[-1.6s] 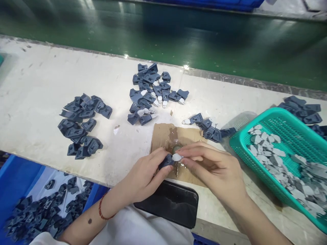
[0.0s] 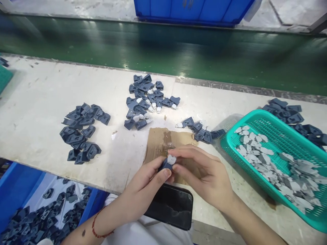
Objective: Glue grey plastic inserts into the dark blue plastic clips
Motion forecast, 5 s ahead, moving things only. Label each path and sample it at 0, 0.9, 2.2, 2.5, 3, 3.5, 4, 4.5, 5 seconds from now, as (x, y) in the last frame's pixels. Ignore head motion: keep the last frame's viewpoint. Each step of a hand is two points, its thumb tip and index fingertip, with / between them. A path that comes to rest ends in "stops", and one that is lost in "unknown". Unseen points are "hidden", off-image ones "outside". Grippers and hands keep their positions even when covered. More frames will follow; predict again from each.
dark blue plastic clip: (167, 166) (182, 197) (181, 185) (172, 175) (130, 124) (133, 141) stops
grey plastic insert: (171, 160) (189, 181) (189, 173) (182, 167) (139, 121) (141, 137) stops
dark blue plastic clip: (104, 118) (104, 118) (104, 118) (104, 118) (104, 118) (104, 118) (109, 126) (129, 148) (156, 158)
grey plastic insert: hidden hidden hidden hidden hidden hidden (210, 138) (179, 148) (175, 150)
left hand: (172, 164)/(171, 179) (188, 183)/(191, 219) (183, 180)/(192, 195) (184, 178)/(184, 172) (130, 130)/(127, 114) (101, 130)/(98, 119) (110, 128)/(113, 128) (131, 146)/(131, 138) (163, 163)/(163, 155)
right hand: (175, 165)/(168, 155) (172, 186)/(174, 169) (173, 180)/(177, 161) (168, 177)/(171, 146) (247, 138)/(244, 129) (236, 137)/(237, 136) (207, 141)/(209, 136) (179, 149)/(178, 147) (177, 152)/(174, 152)

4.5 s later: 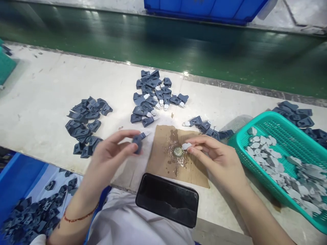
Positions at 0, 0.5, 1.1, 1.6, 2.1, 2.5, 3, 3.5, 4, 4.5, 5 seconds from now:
dark blue plastic clip: (137, 144) (163, 156) (167, 159) (166, 160) (166, 161) (169, 166) (189, 193) (182, 178) (191, 188) (171, 162) (139, 126)
grey plastic insert: (186, 146) (182, 148) (185, 149) (177, 155) (174, 158) (175, 160) (192, 177) (189, 166) (196, 177) (181, 155) (148, 128)
left hand: (139, 142)/(138, 134) (170, 161)/(170, 153) (171, 164)/(172, 156) (172, 164)/(171, 158) (172, 166)/(172, 159) (176, 168)/(172, 163) (197, 190)/(193, 196) (200, 184)/(195, 172) (196, 185)/(200, 191) (177, 163)/(177, 156) (144, 137)/(140, 115)
right hand: (187, 147)/(186, 145) (185, 150)/(182, 150) (184, 149)/(184, 148) (179, 157)/(179, 155) (176, 159)/(179, 164) (179, 168)/(174, 155) (184, 181)/(180, 166) (182, 174)/(177, 156) (178, 182)/(174, 159) (180, 176)/(185, 140) (243, 140)/(250, 132)

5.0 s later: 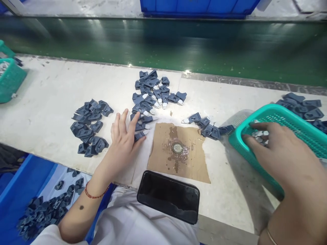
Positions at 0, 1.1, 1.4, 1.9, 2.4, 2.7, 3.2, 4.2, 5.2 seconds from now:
dark blue plastic clip: (138, 136) (127, 127) stops
grey plastic insert: (146, 132) (133, 133) stops
dark blue plastic clip: hidden (104, 121) (106, 123) (135, 139) (156, 148) (160, 150) (162, 155) (163, 152) (165, 157)
grey plastic insert: hidden hidden (216, 136) (195, 140) (181, 147) hidden hidden (178, 150) (176, 154)
left hand: (144, 135)/(139, 114) (109, 122)/(109, 118) (112, 123)/(112, 119) (139, 143)/(140, 132) (161, 152)/(165, 142) (163, 154)/(164, 146) (168, 161)/(165, 151) (168, 157)/(170, 149) (168, 160)/(173, 154)

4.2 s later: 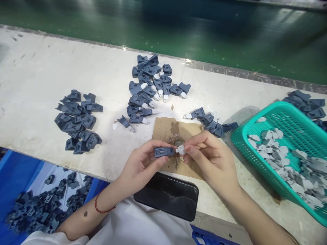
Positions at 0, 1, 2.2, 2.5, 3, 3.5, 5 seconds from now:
dark blue plastic clip: (164, 152) (166, 156) (166, 158) (167, 161) (166, 155) (165, 157) (160, 105)
grey plastic insert: (180, 150) (179, 153) (177, 156) (177, 158) (179, 154) (176, 158) (151, 101)
dark blue plastic clip: (96, 108) (96, 108) (96, 108) (96, 108) (96, 108) (96, 108) (89, 104)
left hand: (169, 156)/(171, 148) (168, 159)/(174, 153) (174, 163)/(177, 156) (174, 165)/(177, 158) (169, 158)/(172, 147) (170, 160)/(170, 155) (97, 109)/(93, 100)
right hand: (183, 144)/(186, 150) (178, 142)/(189, 156) (179, 150)/(187, 167) (177, 151)/(183, 167) (177, 156)/(173, 154) (178, 159)/(184, 171) unknown

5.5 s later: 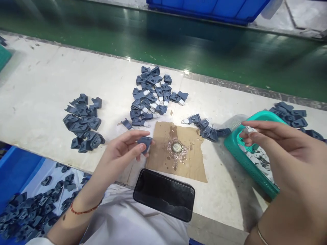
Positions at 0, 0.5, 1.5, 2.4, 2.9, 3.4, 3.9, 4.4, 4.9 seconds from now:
dark blue plastic clip: (145, 143) (160, 150) (163, 153) (162, 156) (163, 156) (164, 158) (162, 158) (163, 158) (139, 151)
grey plastic insert: (250, 130) (201, 140) (177, 146) (176, 155) (173, 154) (174, 156) (171, 155) (175, 156) (138, 160)
left hand: (147, 143)/(150, 134) (166, 156)/(167, 144) (169, 159)/(163, 153) (165, 158)/(163, 159) (164, 160)/(165, 160) (172, 163)/(170, 153) (169, 161)/(167, 155) (170, 163)/(168, 155) (143, 163)/(145, 156)
right hand: (245, 133)/(244, 127) (203, 136)/(201, 140) (180, 146)/(181, 152) (177, 146)/(183, 160) (172, 148)/(179, 162) (174, 150)/(179, 162) (171, 149)/(176, 162) (176, 150)/(172, 156) (240, 135)/(247, 129)

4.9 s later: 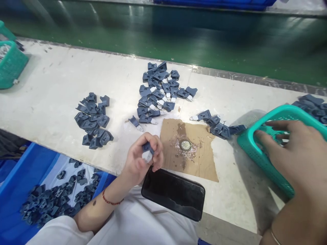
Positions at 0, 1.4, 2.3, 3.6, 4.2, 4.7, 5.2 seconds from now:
dark blue plastic clip: (148, 148) (124, 101) stops
grey plastic insert: (147, 157) (120, 107) stops
dark blue plastic clip: hidden (104, 105) (159, 140) (168, 148) (171, 152) (171, 152) (174, 153)
grey plastic insert: hidden (260, 124) (191, 144) (196, 143) (185, 148) stops
left hand: (152, 159)/(153, 152) (111, 104)/(108, 93) (166, 144)/(164, 131) (174, 150)/(169, 145) (176, 157)/(180, 147) (175, 156)/(183, 148) (179, 158)/(184, 145)
right hand: (256, 132)/(264, 125) (247, 127)/(247, 117) (193, 146)/(190, 145) (197, 142)/(199, 142) (186, 146)/(188, 150) stops

